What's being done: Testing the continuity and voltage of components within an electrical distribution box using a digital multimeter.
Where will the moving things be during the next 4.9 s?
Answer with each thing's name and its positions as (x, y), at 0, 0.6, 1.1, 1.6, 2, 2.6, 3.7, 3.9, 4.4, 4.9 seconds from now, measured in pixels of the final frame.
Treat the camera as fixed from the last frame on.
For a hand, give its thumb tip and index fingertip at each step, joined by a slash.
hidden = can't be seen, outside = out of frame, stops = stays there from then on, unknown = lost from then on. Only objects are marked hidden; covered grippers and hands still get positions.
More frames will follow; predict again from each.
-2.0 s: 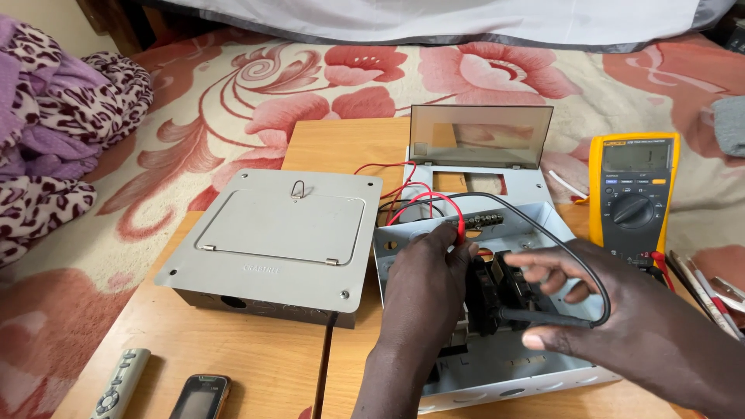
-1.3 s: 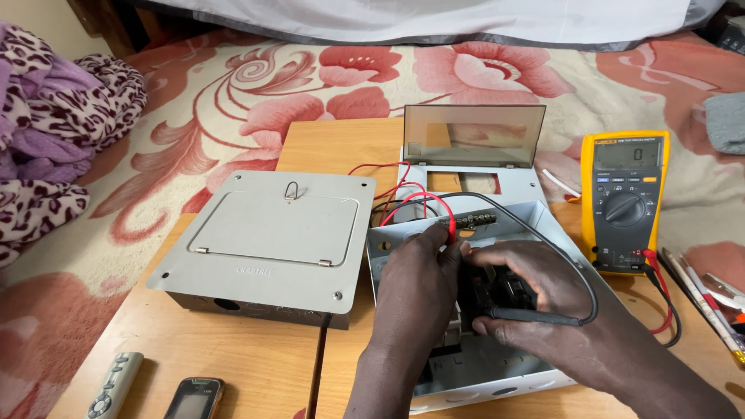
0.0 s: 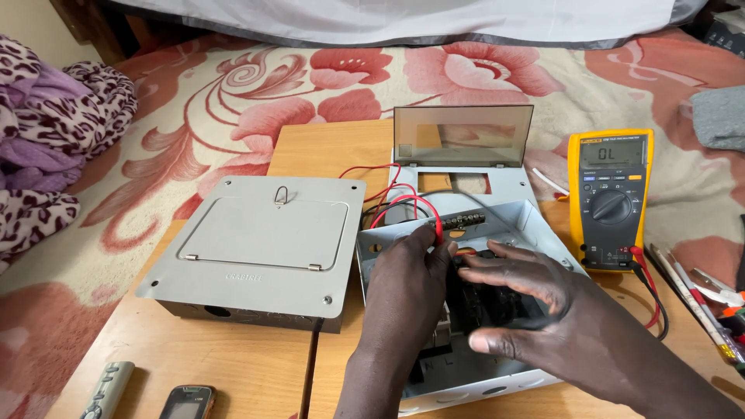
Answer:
black multimeter probe: (501, 326) (493, 329) (541, 312) (541, 315) (536, 315) (543, 335) (510, 320) stops
right hand: (473, 340)/(456, 274) (476, 347)/(477, 338) (524, 301)/(525, 314) (523, 300)/(520, 310) (513, 306)/(508, 313) (504, 318)/(523, 332) (471, 334)/(469, 243) (469, 329)/(456, 254) (463, 332)/(466, 276) (473, 333)/(473, 300)

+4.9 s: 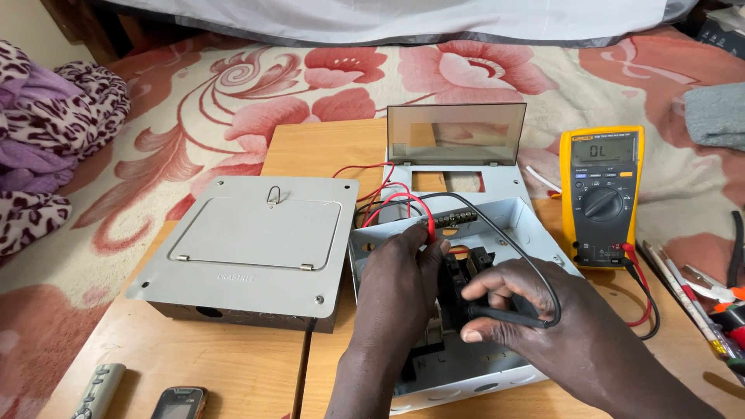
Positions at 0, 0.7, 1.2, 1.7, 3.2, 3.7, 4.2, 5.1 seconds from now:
red multimeter probe: (431, 233) (432, 234) (429, 231) (430, 230) (426, 233) (431, 227) (423, 214) (404, 207)
black multimeter probe: (501, 314) (507, 317) (504, 314) (505, 314) (506, 313) (521, 320) (506, 267) (421, 231)
left hand: (443, 242)/(430, 268) (443, 243)/(427, 269) (438, 240)/(429, 266) (438, 241)/(429, 268) (440, 239)/(428, 271) (448, 232)/(432, 269) (438, 215)/(418, 254) (435, 208)/(428, 244)
right hand: (465, 332)/(465, 299) (453, 310)/(451, 270) (455, 304)/(440, 257) (456, 302)/(442, 252) (454, 296)/(449, 253) (469, 289)/(513, 315) (489, 282)/(471, 268) (473, 278)/(504, 308)

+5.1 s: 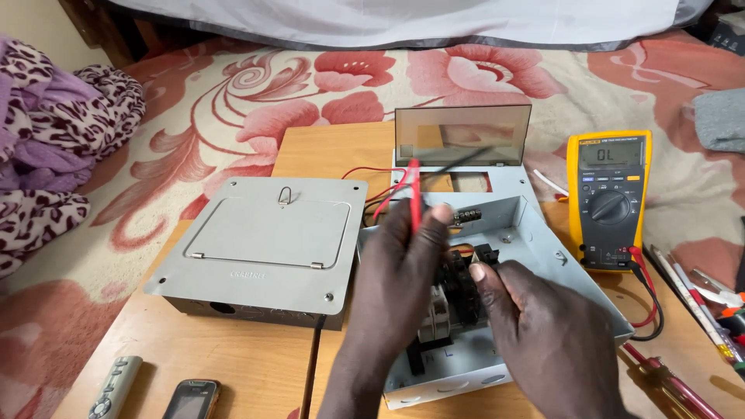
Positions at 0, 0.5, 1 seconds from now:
red multimeter probe: (416, 207) (372, 213) (388, 223)
black multimeter probe: (432, 231) (380, 208) (398, 220)
open pale blue distribution box with breakers: (480, 293) (490, 297) (481, 309)
left hand: (445, 208)/(439, 243) (394, 207)/(399, 249) (407, 223)/(416, 263)
right hand: (481, 278)/(512, 308) (445, 306)/(483, 351) (491, 310)/(505, 357)

